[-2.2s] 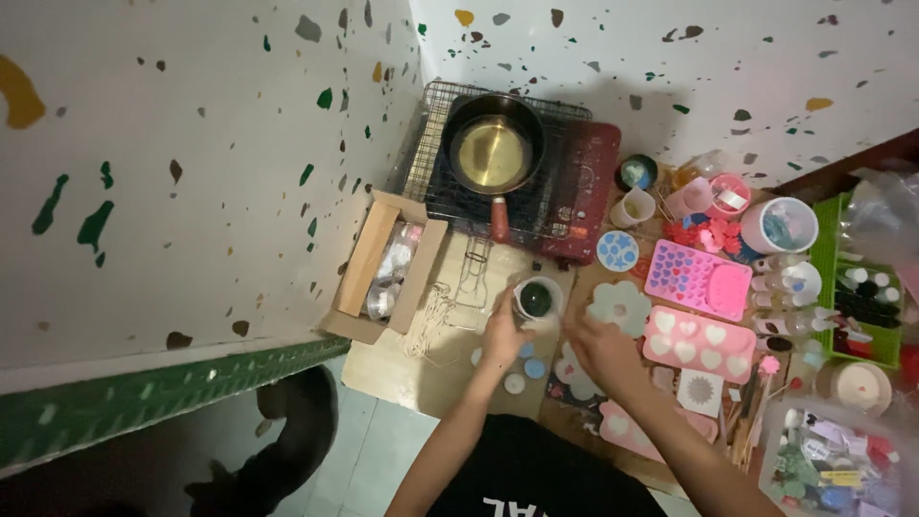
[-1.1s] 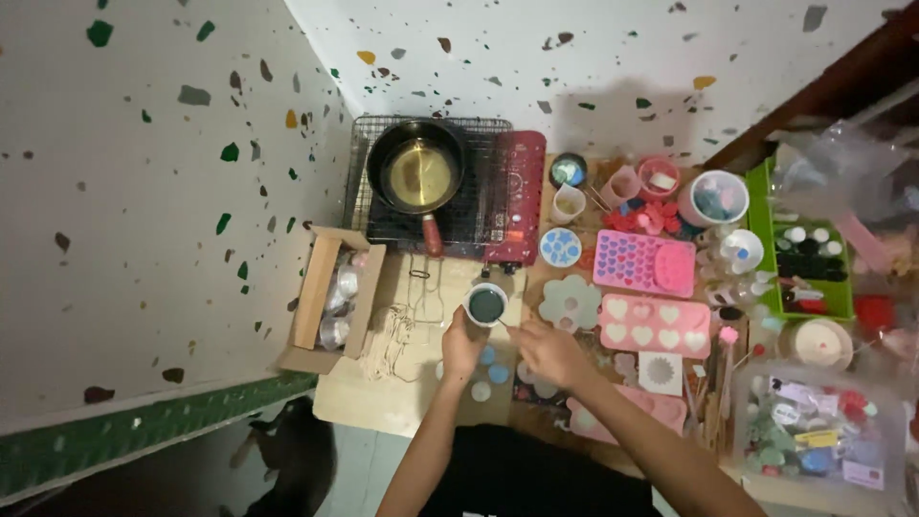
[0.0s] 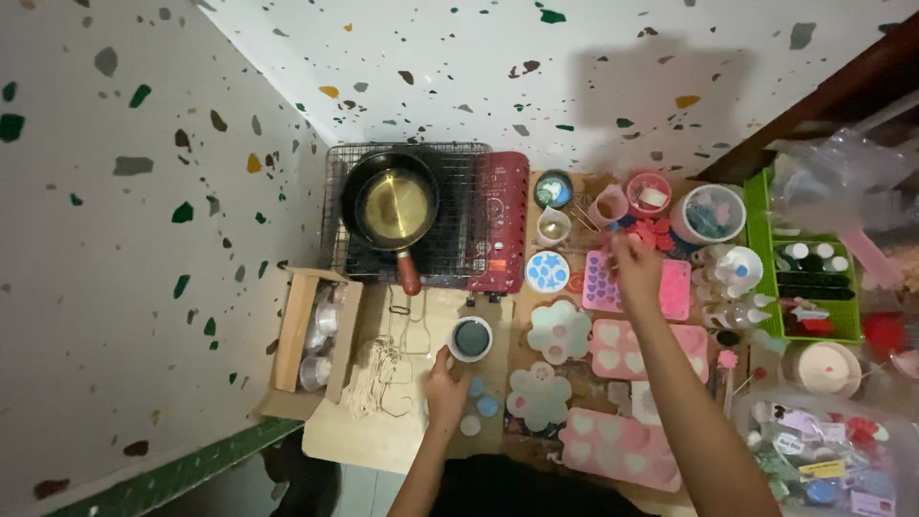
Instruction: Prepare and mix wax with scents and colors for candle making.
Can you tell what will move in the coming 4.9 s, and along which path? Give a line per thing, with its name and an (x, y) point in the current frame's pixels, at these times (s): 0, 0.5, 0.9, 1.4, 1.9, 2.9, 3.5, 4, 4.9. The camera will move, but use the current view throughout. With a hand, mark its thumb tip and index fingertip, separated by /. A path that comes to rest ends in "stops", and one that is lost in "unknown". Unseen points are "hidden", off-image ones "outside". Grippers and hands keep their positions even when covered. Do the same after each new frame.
left hand: (470, 367)/(448, 344) (480, 401)/(481, 393) (509, 401)/(510, 392) (516, 390)/(512, 381) (525, 397)/(517, 389) (501, 398)/(496, 386) (547, 411)/(548, 397) (524, 416)/(526, 403) (617, 393)/(606, 351)
right hand: (615, 240)/(606, 248) (593, 236)/(600, 216) (851, 289)/(844, 288) (723, 348)/(728, 335) (735, 280)/(747, 273) (795, 312)/(795, 325) (710, 326)/(730, 338) (748, 320)/(755, 327) (822, 263)/(823, 260)

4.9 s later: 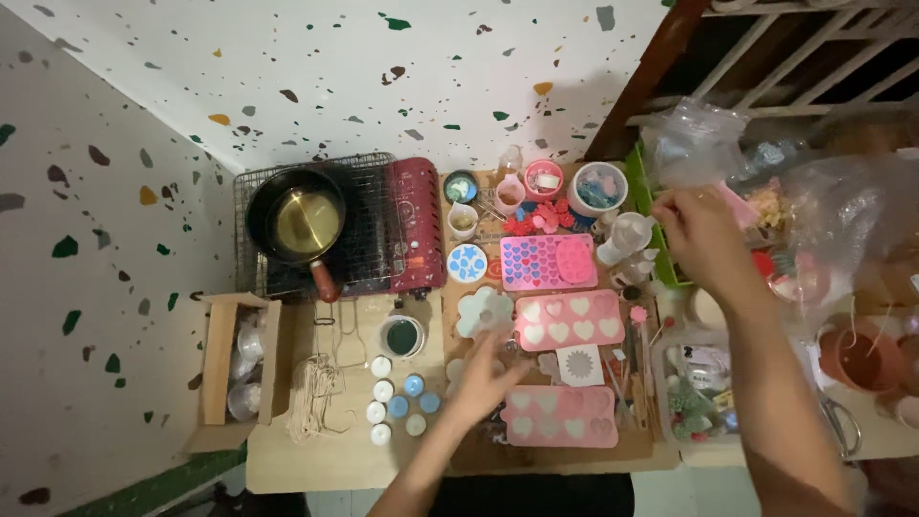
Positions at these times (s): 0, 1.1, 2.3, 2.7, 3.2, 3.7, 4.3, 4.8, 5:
small clear fragrance bottle with white label: (626, 238) (526, 333) (419, 251) (415, 222) (427, 212) (438, 210) stops
white bottle cap with thin tube: (650, 220) (577, 313) (521, 255) (515, 238) (507, 214) (520, 217) stops
left hand: (529, 365)/(513, 329) (533, 331)/(553, 316) (430, 260)/(417, 238) (423, 234)/(412, 211) (426, 222)/(427, 200) (432, 223)/(437, 197) stops
right hand: (659, 211)/(661, 208) (553, 324)/(560, 308) (505, 258)/(519, 234) (476, 227)/(473, 219) (515, 211)/(507, 214) (521, 210)/(512, 212) stops

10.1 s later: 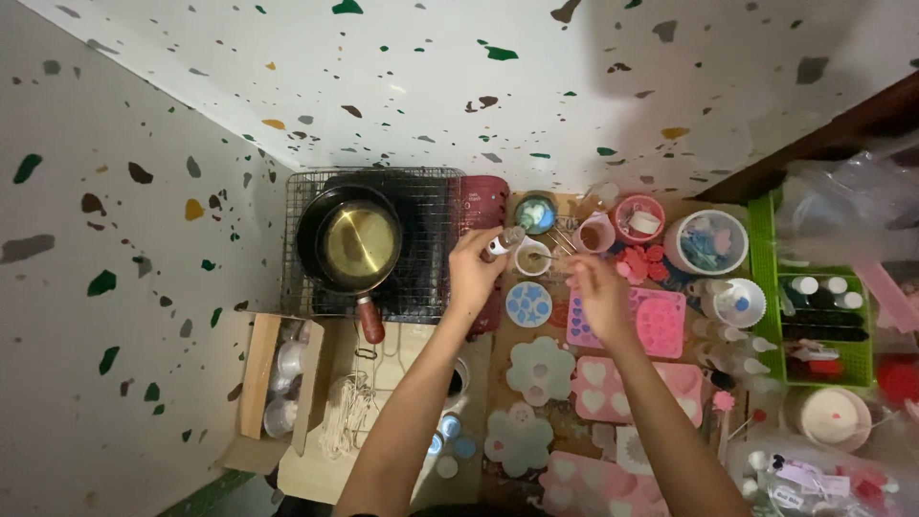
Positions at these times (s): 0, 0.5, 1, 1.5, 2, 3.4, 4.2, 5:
small clear fragrance bottle with white label: (504, 241) (483, 296) (478, 317) (502, 326) (541, 361) (606, 453) (702, 316) hidden
white bottle cap with thin tube: (583, 267) hidden hidden hidden hidden (633, 463) hidden hidden
left hand: (503, 256)/(499, 228) (494, 309)/(481, 282) (491, 331)/(476, 303) (511, 340)/(498, 311) (541, 381)/(535, 343) (608, 476)/(610, 434) (520, 356)/(517, 346) (551, 275)/(516, 239)
right hand: (584, 264)/(574, 261) (535, 265)/(526, 257) (535, 262)/(535, 257) (648, 329)/(671, 338) (626, 338)/(630, 328) (635, 458)/(630, 443) (697, 320)/(713, 316) (554, 260)/(553, 254)

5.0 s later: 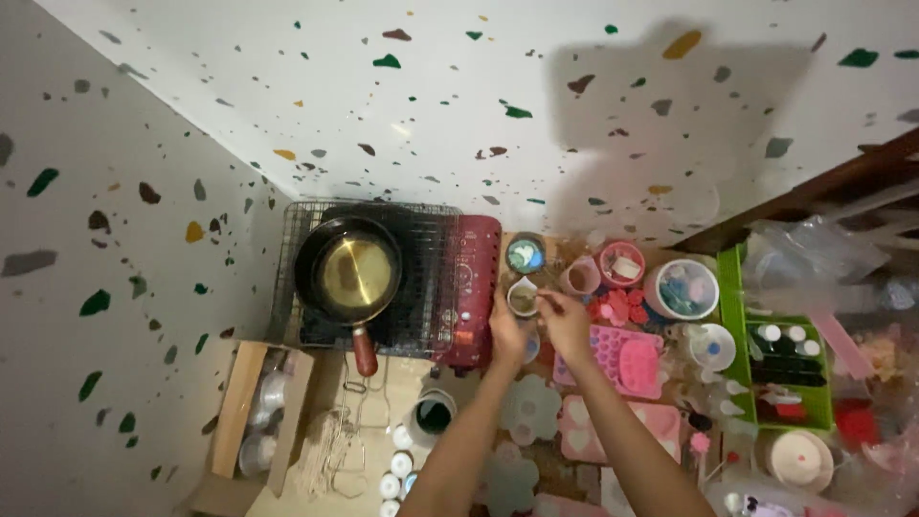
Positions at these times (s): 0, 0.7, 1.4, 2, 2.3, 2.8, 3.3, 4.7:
small white cup of yellowish wax: (523, 299) (538, 305) (542, 410) (515, 487) (506, 514) (496, 512) (479, 505) (463, 508)
thin metal stirring rod: (534, 297) (545, 307) (582, 416) outside outside outside outside hidden
left hand: (536, 315)/(503, 279) (548, 308)/(531, 288) (571, 438)/(551, 391) (547, 513)/(527, 469) outside/(517, 495) outside/(508, 484) outside/(489, 479) outside/(481, 487)
right hand: (539, 301)/(538, 294) (544, 313)/(542, 305) (556, 465)/(538, 442) outside outside outside outside outside

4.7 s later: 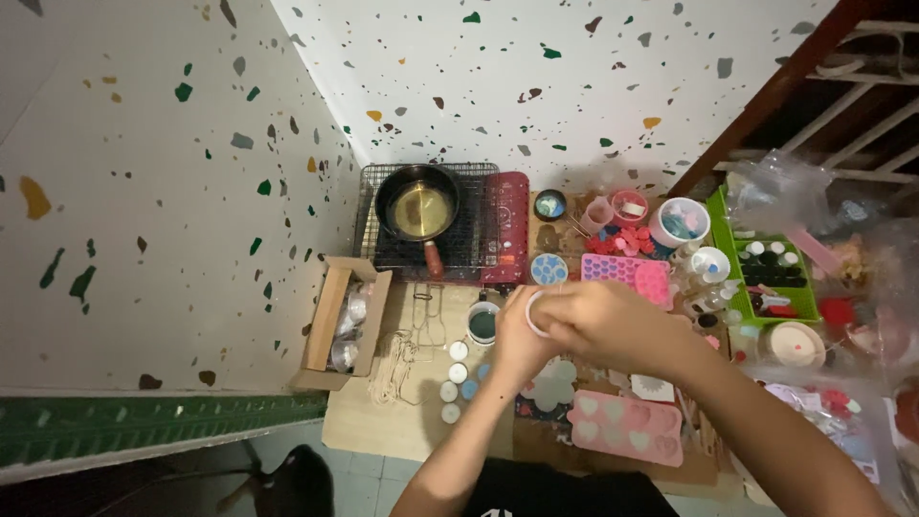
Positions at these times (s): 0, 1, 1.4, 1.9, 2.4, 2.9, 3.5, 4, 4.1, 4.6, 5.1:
right hand: (549, 329)/(549, 323) (553, 322)/(555, 311) (549, 326)/(553, 320) (557, 309)/(551, 300) (558, 314)/(560, 300) (559, 319)/(562, 308) (557, 310)/(557, 303) (558, 305)/(563, 297) (556, 323)/(549, 317) (553, 318)/(546, 312) (558, 318)/(545, 308)

